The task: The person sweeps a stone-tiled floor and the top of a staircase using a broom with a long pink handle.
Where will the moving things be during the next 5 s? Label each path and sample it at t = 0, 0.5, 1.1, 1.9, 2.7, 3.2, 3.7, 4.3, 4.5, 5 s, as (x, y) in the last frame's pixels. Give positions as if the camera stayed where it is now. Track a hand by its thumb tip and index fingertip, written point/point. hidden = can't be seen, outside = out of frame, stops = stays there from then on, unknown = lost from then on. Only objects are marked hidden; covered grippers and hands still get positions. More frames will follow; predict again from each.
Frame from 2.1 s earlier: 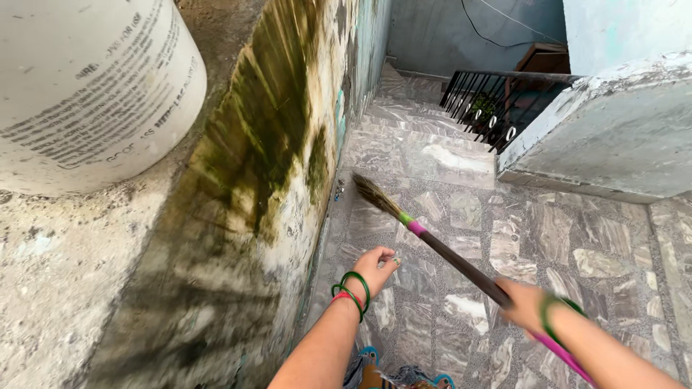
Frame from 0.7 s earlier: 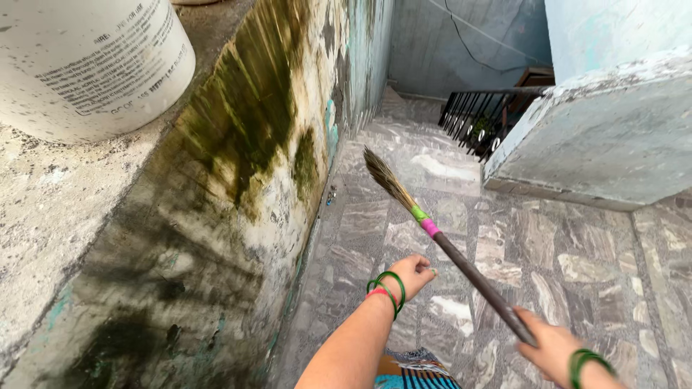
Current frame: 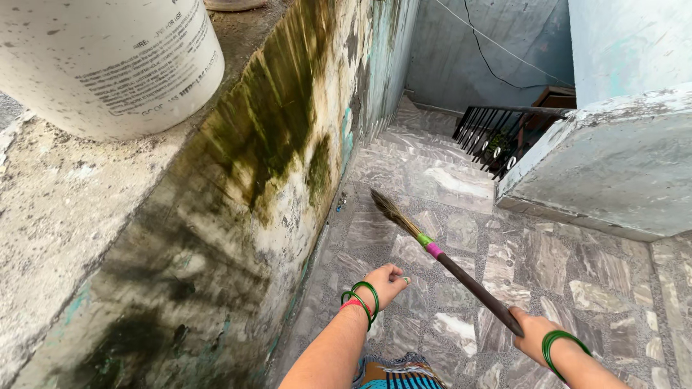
grass broom with pink handle: (467, 281) (468, 297) (502, 285) (532, 234) (482, 222) (452, 183) (469, 174) (481, 180) (459, 176) (487, 208)
left hand: (408, 281)/(399, 274) (407, 289)/(398, 279) (446, 278)/(437, 269) (498, 235)/(482, 229) (468, 237)/(454, 234) (430, 214)/(418, 213) (433, 211)/(422, 211) (425, 208)/(414, 208) (436, 212)/(424, 211) (442, 222)/(428, 220)
right hand: (519, 340)/(512, 310) (513, 357)/(510, 337) (531, 348)/(536, 339) (571, 285)/(568, 265) (534, 264)/(518, 245) (474, 209)/(472, 203) (524, 205)/(507, 190) (539, 213)/(520, 190) (504, 196)/(485, 182) (563, 240)/(532, 214)

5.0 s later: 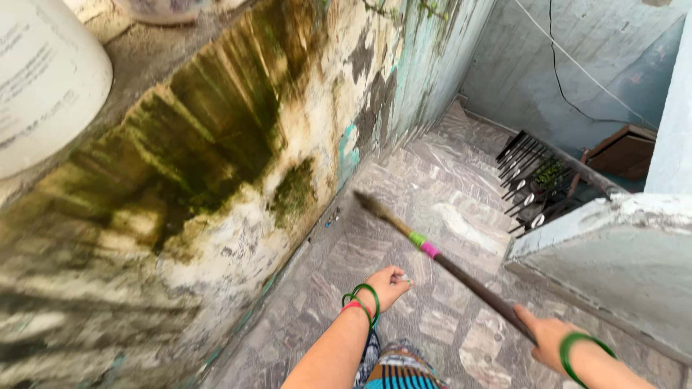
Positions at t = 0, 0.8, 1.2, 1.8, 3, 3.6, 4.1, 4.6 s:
grass broom with pink handle: (468, 281) (471, 299) (465, 286) (497, 310) (440, 355) (450, 348) (438, 312) (401, 321)
left hand: (412, 284)/(401, 272) (426, 302)/(415, 286) (426, 305)/(413, 290) (431, 329)/(421, 313) (392, 378)/(386, 357) (404, 368)/(398, 345) (406, 311)/(398, 295) (400, 314)/(384, 305)
right hand: (538, 351)/(516, 304) (546, 373)/(520, 324) (513, 358)/(506, 320) (489, 334)/(494, 340) outside outside (527, 348)/(500, 315) (466, 311)/(454, 303)

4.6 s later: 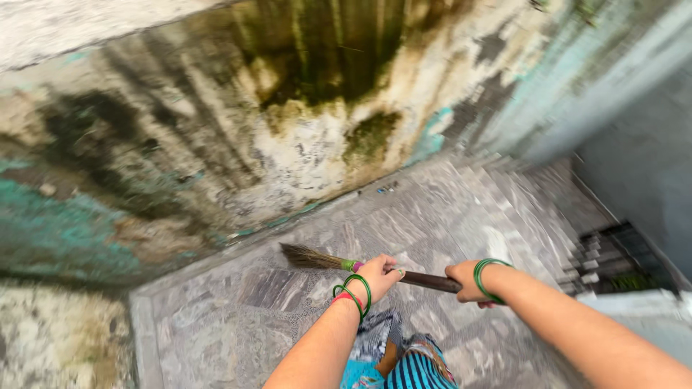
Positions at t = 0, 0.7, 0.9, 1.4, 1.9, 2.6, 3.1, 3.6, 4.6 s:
grass broom with pink handle: (402, 276) (459, 218) (485, 205) (508, 204) (526, 209) (483, 226) (518, 205) (392, 235) (444, 237)
left hand: (403, 273)/(393, 263) (422, 248)/(407, 243) (447, 249)/(430, 244) (482, 250)/(463, 245) (481, 251)/(462, 246) (475, 254)/(454, 249) (478, 254)/(458, 249) (432, 301)/(414, 295) (425, 323)/(409, 316)
right hand: (465, 295)/(457, 286) (501, 229)/(502, 221) (532, 215)/(532, 208) (560, 213)/(554, 201) (594, 215)/(582, 200) (535, 229)/(527, 217) (603, 218)/(578, 201) (439, 243)/(429, 229) (491, 258)/(489, 249)

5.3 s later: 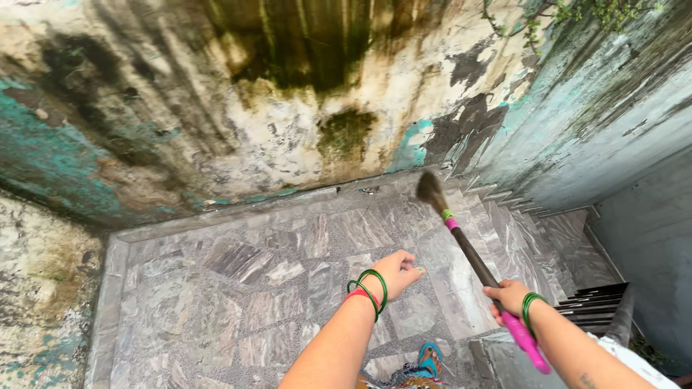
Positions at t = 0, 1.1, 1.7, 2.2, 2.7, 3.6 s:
grass broom with pink handle: (469, 253) (457, 243) (429, 246) (398, 238) (410, 213) (431, 231)
left hand: (421, 274)/(409, 260) (406, 273)/(398, 263) (409, 273)/(410, 237) (401, 233)/(407, 231) (419, 205)/(414, 197) (472, 204)/(452, 213)
right hand: (484, 291)/(488, 295) (486, 279)/(488, 277) (449, 269)/(447, 277) (411, 228)/(397, 244) (422, 215)/(404, 195) (511, 230)/(542, 193)

